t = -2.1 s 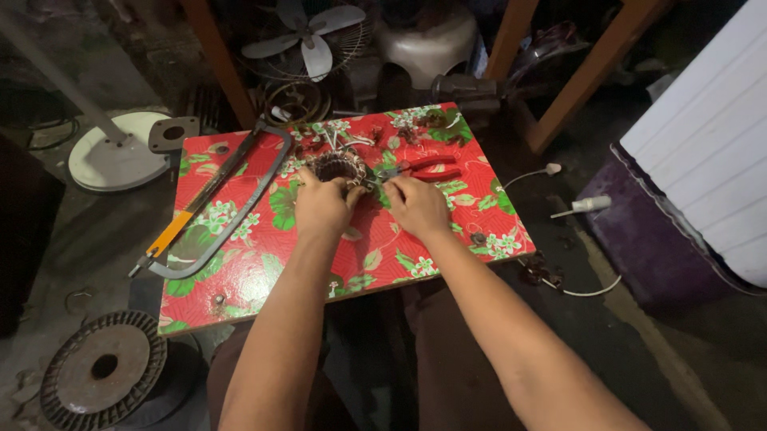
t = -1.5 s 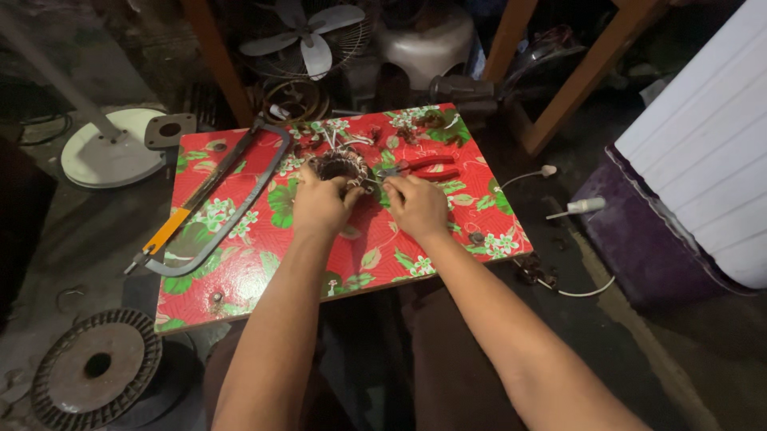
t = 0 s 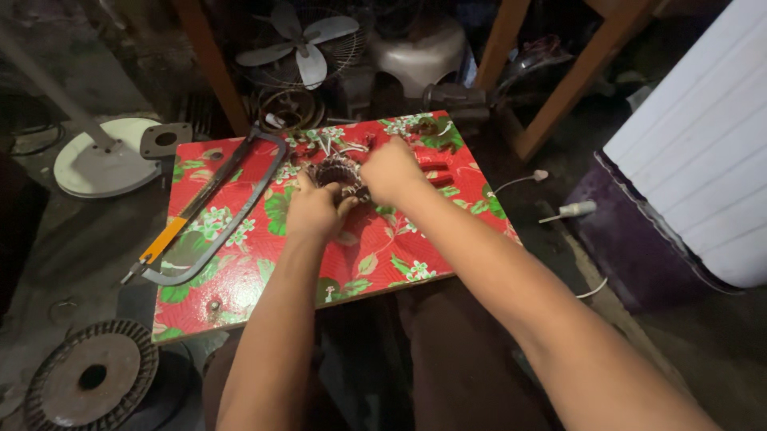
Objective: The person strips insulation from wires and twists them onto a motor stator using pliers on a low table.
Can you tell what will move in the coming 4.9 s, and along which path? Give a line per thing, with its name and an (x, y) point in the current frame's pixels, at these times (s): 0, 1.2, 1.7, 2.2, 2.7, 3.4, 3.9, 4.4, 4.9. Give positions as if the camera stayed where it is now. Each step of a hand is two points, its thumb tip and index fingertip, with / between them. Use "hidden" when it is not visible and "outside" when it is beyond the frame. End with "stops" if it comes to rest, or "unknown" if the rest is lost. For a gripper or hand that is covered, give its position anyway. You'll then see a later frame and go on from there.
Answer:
left hand: (355, 201)/(342, 189) (352, 201)/(346, 192) (351, 202)/(341, 196) (355, 208)/(326, 153) (366, 217)/(334, 143) (363, 212)/(328, 158) stops
right hand: (381, 186)/(383, 185) (363, 180)/(367, 177) (380, 195)/(383, 194) (370, 190)/(375, 188) (369, 188)/(378, 185) (368, 186)/(371, 173) (365, 185)/(364, 175) (389, 173)/(376, 165) (412, 184)/(414, 174)

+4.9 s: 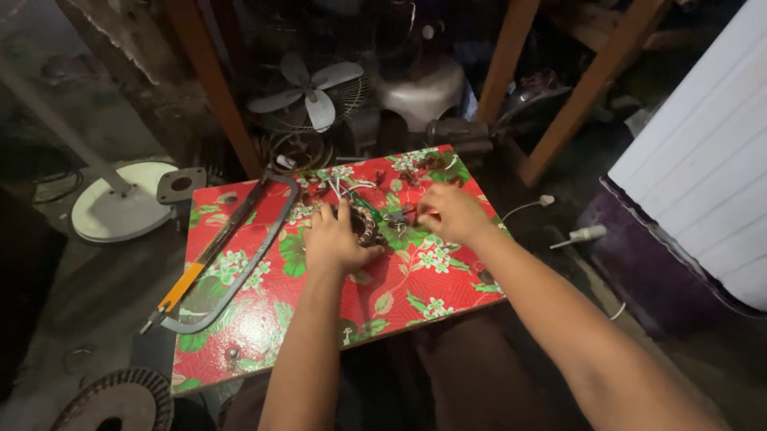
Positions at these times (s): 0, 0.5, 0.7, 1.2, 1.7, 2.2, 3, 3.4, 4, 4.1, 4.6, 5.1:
red-handled pliers: (416, 215) (416, 218) (417, 216) (413, 217) (412, 218) (410, 220) (410, 224) (408, 223) (407, 229) (408, 230) (410, 234) (408, 226)
right hand: (424, 223)/(425, 213) (444, 236)/(435, 219) (448, 228)/(428, 214) (447, 229)/(430, 207) (430, 219)/(420, 201) (426, 216)/(416, 195) (438, 228)/(420, 213) (435, 228)/(419, 218) (438, 230)/(419, 226) (437, 231)/(419, 227) (427, 246)/(421, 237) (435, 239)/(417, 226)

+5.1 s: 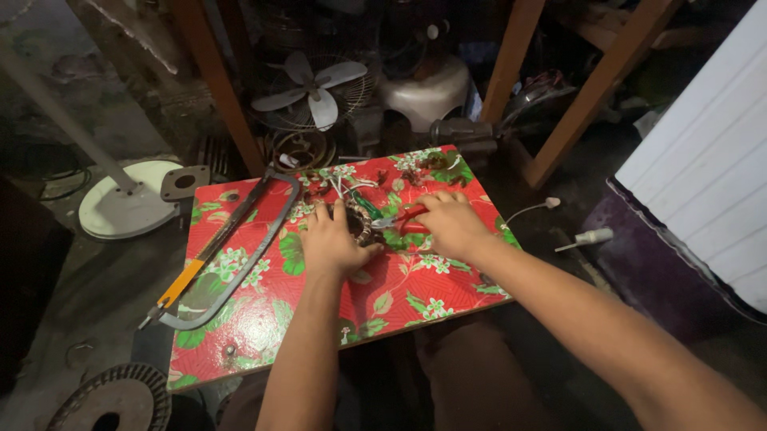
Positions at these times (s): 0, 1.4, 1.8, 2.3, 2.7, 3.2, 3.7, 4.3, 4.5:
round motor stator with copper windings: (352, 223) (353, 224) (353, 223) (353, 222) (353, 224) (353, 223) (349, 220) (350, 239) (349, 238)
left hand: (379, 249)/(337, 198) (378, 250)/(336, 200) (378, 251)/(336, 199) (377, 249)/(337, 197) (378, 250)/(337, 199) (379, 249)/(337, 199) (369, 225)/(356, 201) (350, 235)/(372, 225) (366, 227)/(381, 226)
right hand: (437, 239)/(419, 225) (435, 219)/(424, 212) (429, 215)/(424, 211) (431, 214)/(421, 202) (427, 223)/(424, 199) (431, 226)/(423, 193) (421, 230)/(441, 217) (421, 234)/(444, 216) (423, 236)/(443, 217)

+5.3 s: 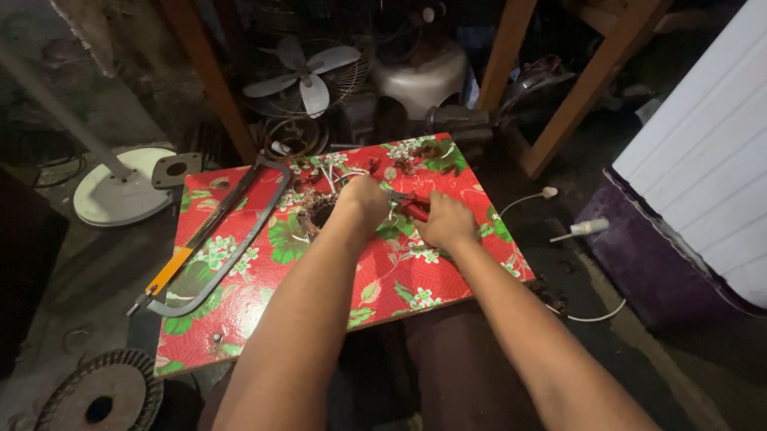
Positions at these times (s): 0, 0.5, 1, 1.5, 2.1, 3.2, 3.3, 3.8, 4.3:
round motor stator with copper windings: (326, 214) (343, 213) (341, 215) (341, 215) (341, 224) (345, 222) (346, 221) (340, 218) (338, 219)
red-handled pliers: (412, 206) (414, 207) (411, 206) (413, 210) (413, 214) (414, 236) (412, 231) (412, 225) (404, 240)
left hand: (366, 216)/(367, 212) (367, 233)/(343, 192) (366, 251)/(341, 187) (357, 252)/(341, 190) (361, 255)/(342, 195) (355, 256)/(342, 194) (355, 252)/(341, 195) (360, 234)/(348, 231) (346, 224)/(342, 223)
right hand: (414, 223)/(437, 203) (417, 224)/(439, 207) (418, 230)/(429, 204) (414, 230)/(429, 196) (416, 236)/(432, 199) (437, 249)/(422, 231) (437, 246)/(420, 230) (434, 236)/(416, 226) (426, 259)/(405, 242)

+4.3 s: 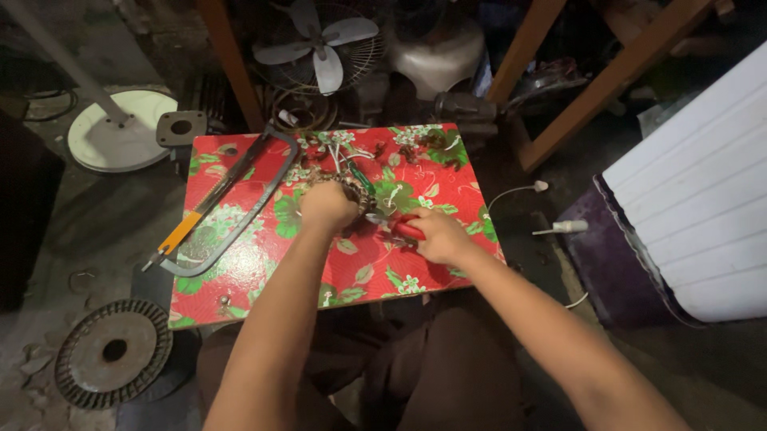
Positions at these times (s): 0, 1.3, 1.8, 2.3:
left hand: (351, 205)/(346, 203) (352, 208)/(346, 205) (352, 205)/(355, 194) (363, 240)/(350, 176)
right hand: (420, 246)/(403, 228) (410, 249)/(397, 233) (416, 246)/(400, 235) (419, 236)/(417, 207)

